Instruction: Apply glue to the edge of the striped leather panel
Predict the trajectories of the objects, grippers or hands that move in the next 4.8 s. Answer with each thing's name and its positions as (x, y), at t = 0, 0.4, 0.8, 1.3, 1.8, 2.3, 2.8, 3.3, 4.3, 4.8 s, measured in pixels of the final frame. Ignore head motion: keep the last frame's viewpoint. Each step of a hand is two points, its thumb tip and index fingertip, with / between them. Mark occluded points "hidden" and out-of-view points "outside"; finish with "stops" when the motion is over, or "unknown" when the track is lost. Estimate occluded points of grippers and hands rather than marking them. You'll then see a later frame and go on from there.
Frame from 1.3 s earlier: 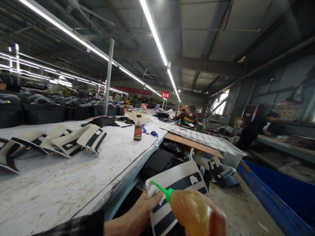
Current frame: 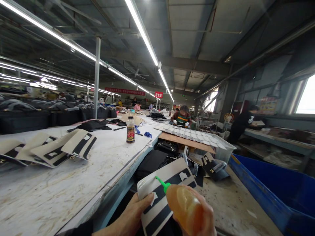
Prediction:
amber glue bottle with green nozzle: (183, 205) (180, 207) (178, 212) (192, 199) (196, 197) (195, 201) (198, 195) (201, 195) (206, 194) (207, 193)
beige panel with black stripes: (165, 195) (164, 196) (165, 196) (166, 198) (166, 198) (166, 199) (166, 199) (165, 200) (167, 201) (168, 202)
right hand: (177, 210)/(191, 193) (173, 216)/(190, 196) (175, 225)/(192, 199) (187, 202)/(200, 191) (201, 200)/(205, 191) (193, 198)/(203, 188) (195, 199)/(206, 189) unknown

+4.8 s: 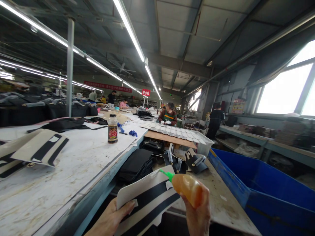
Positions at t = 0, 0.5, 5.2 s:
amber glue bottle with green nozzle: (186, 187) (193, 186) (198, 182)
right hand: (184, 187)/(194, 182) (188, 185)/(198, 181) (206, 180)/(197, 179)

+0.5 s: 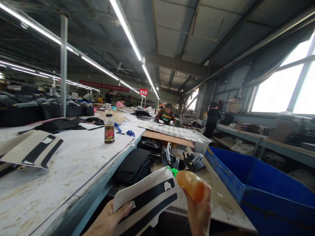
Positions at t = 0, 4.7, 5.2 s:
amber glue bottle with green nozzle: (190, 185) (195, 181) (153, 164)
beige panel with black stripes: (145, 203) hidden (77, 142)
right hand: (184, 184)/(195, 180) (202, 178)/(194, 178) unknown

